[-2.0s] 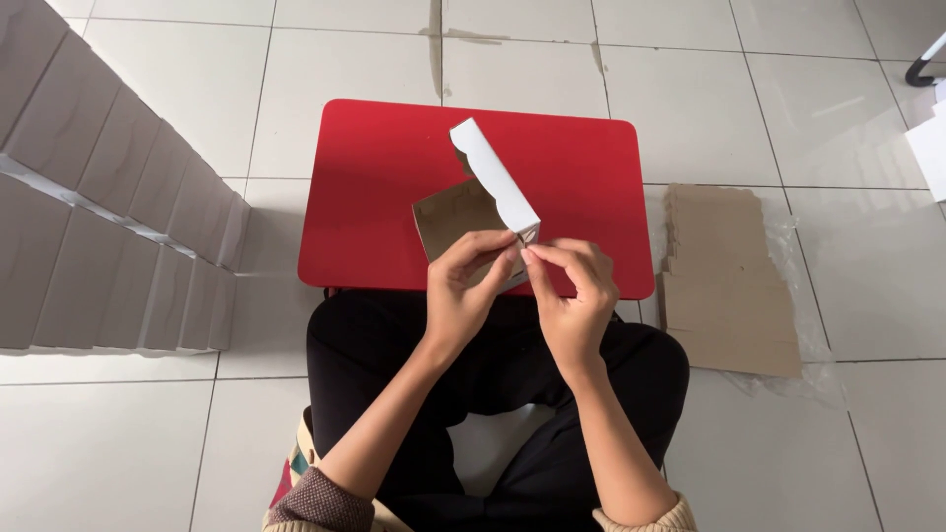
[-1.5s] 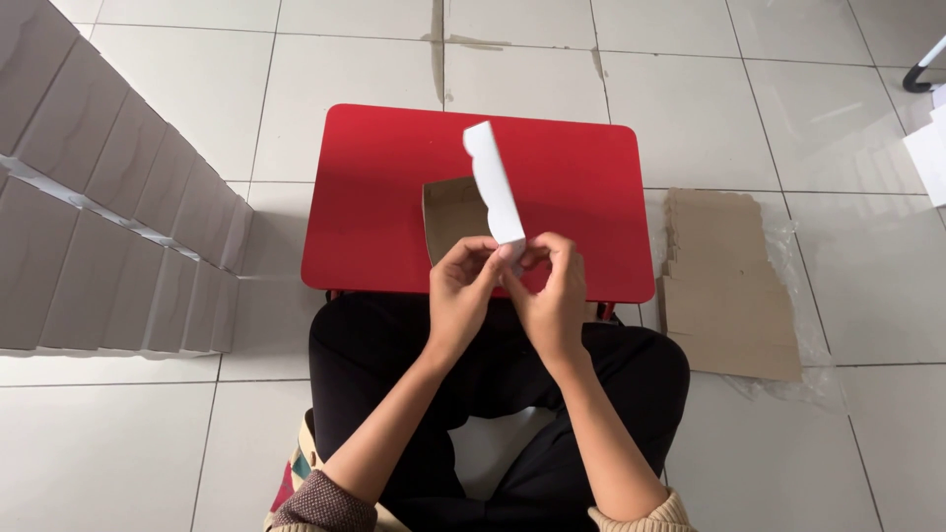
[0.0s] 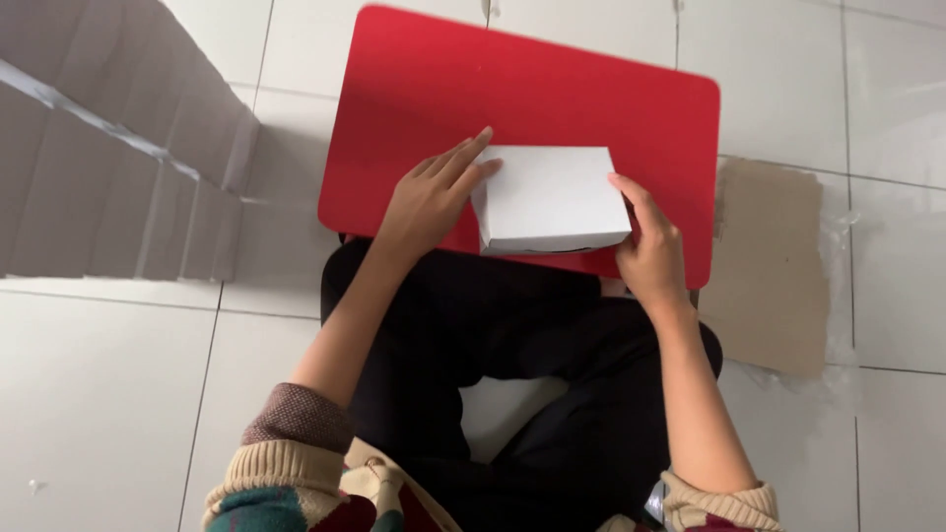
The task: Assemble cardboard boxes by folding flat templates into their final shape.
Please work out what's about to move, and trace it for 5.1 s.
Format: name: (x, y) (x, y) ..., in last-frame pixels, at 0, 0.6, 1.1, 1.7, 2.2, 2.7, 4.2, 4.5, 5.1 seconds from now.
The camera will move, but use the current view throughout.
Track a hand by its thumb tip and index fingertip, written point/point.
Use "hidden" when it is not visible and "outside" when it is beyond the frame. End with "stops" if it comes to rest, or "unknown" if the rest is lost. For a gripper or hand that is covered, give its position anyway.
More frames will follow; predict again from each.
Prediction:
white folded cardboard box: (550, 199) (536, 192) (543, 196) (543, 194) (558, 197) (706, 256) outside outside hidden
left hand: (470, 176)/(499, 163) (493, 256)/(512, 179) (532, 268)/(556, 170) (558, 254)/(578, 184) (582, 237)/(593, 191) (693, 249)/(712, 168) (601, 198)/(637, 220) (625, 259)/(638, 199) (573, 229)/(586, 185)
right hand: (632, 230)/(612, 174) (590, 246)/(611, 216) (591, 245)/(597, 241) (590, 241)/(594, 239) (652, 217)/(656, 182) (732, 303)/(729, 295) outside (662, 194)/(659, 165) (677, 213)/(686, 184)

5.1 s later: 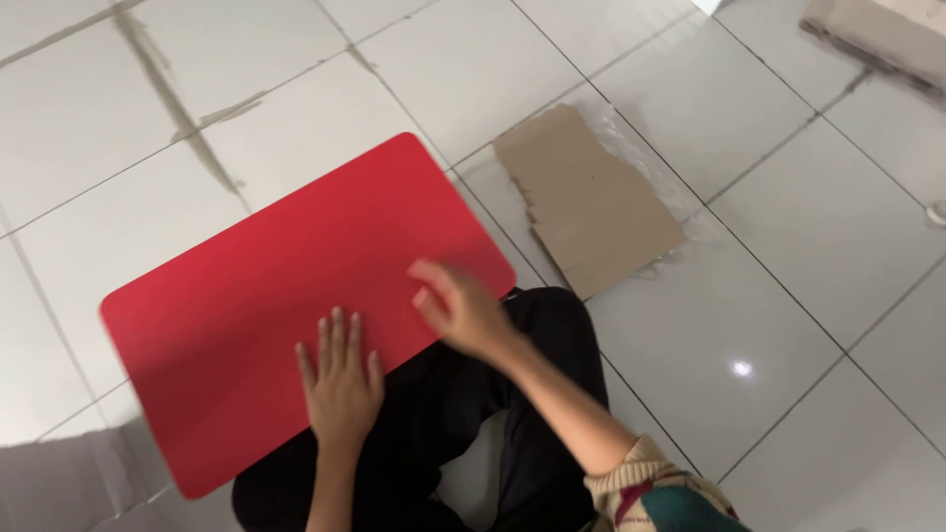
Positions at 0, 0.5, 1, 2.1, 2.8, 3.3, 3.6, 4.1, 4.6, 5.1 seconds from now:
flat brown-and-white box template: (587, 199) (587, 199) (700, 86) (608, 199) outside outside outside outside (79, 529) (124, 474)
left hand: (373, 354)/(355, 317) (589, 272)/(582, 263) (598, 261)/(594, 242) (466, 293)/(469, 275) (340, 411)/(340, 377) (334, 422)/(336, 391) (319, 426)/(328, 397) (340, 427)/(328, 409) (367, 382)/(332, 341) (359, 370)/(328, 339)
right hand: (421, 295)/(414, 266) (564, 288)/(585, 251) (587, 301)/(592, 261) (628, 181)/(622, 188) (359, 400)/(334, 388) (446, 342)/(418, 323) (455, 335)/(422, 325) (442, 326)/(430, 326) (412, 327)/(400, 309) (431, 289)/(428, 257)

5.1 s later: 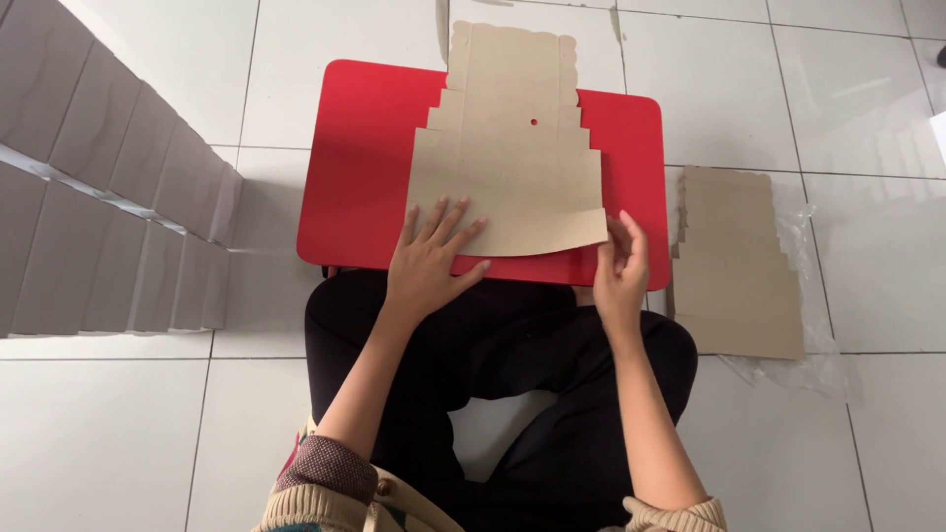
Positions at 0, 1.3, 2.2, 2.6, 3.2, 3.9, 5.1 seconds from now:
flat brown-and-white box template: (510, 145) (504, 159) (502, 162) (503, 162) (511, 165) (501, 176) (504, 178)
left hand: (492, 263)/(485, 219) (454, 272)/(394, 231) (488, 280)/(489, 238) (504, 297)/(488, 228) (453, 276)/(467, 237) (464, 235)/(459, 213) (461, 271)/(442, 222)
right hand: (604, 239)/(620, 211) (496, 288)/(511, 241) (494, 289)/(508, 242) (496, 294)/(511, 238) (599, 271)/(587, 236) (561, 239)/(579, 218) (547, 267)/(567, 219)

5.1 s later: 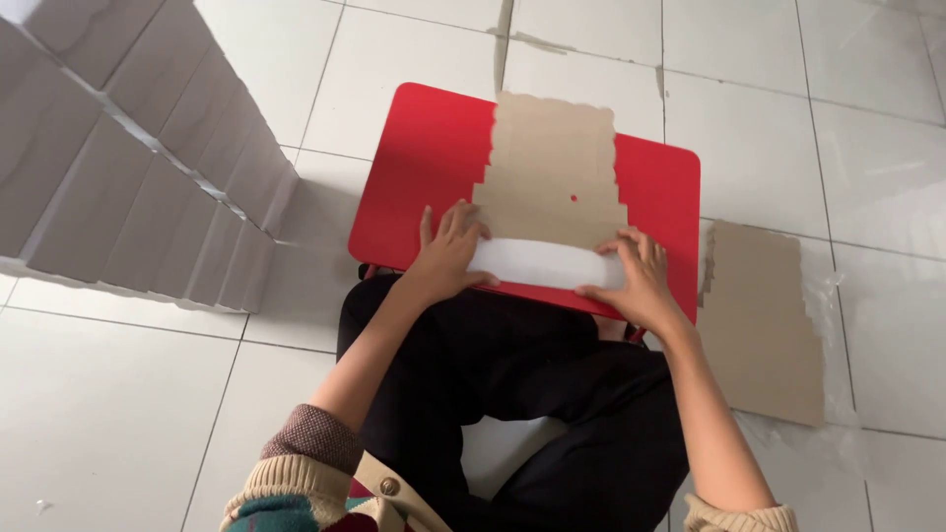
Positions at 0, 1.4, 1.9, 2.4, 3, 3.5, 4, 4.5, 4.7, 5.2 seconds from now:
flat brown-and-white box template: (550, 204) (537, 203) (528, 197) (545, 212) (539, 214) (544, 215) (544, 212) (544, 217) (546, 213) (550, 230)
left hand: (497, 286)/(486, 237) (485, 253)/(448, 208) (488, 247)/(450, 193) (491, 241)/(452, 185) (485, 202)/(455, 174) (466, 210)/(462, 218) (535, 239)/(512, 212) (523, 252)/(518, 202) (493, 236)/(494, 200) (438, 272)/(488, 255)
right hand: (579, 293)/(604, 251) (606, 255)/(633, 211) (528, 273)/(562, 221) (537, 268)/(573, 236) (590, 269)/(580, 287) (602, 264)/(610, 252) (568, 284)/(576, 240) (523, 280)/(569, 242) (586, 268)/(604, 231) (651, 341)/(594, 292)

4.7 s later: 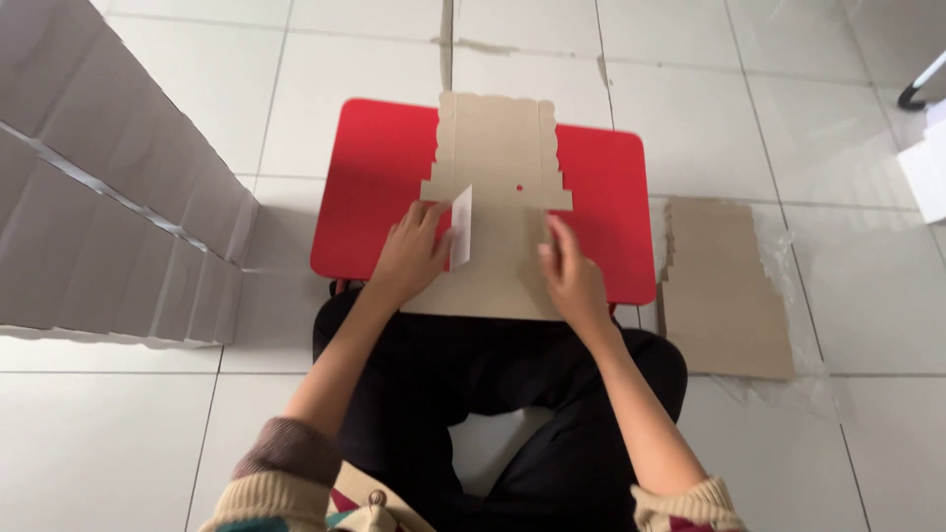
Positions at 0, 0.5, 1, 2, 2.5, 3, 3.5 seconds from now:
flat brown-and-white box template: (497, 208) (504, 224) (509, 223) (531, 208) (527, 211) (526, 212) (508, 215)
left hand: (449, 236)/(446, 203) (402, 279)/(447, 255) (422, 316)/(421, 244) (487, 233)/(472, 199) (527, 255)/(505, 206) (462, 248)/(433, 213) (450, 244)/(433, 203)
right hand: (541, 255)/(554, 219) (614, 317)/(553, 278) (597, 294)/(592, 292) (569, 250)/(623, 211) (536, 257)/(534, 224) (587, 266)/(614, 240) (582, 256)/(614, 224)

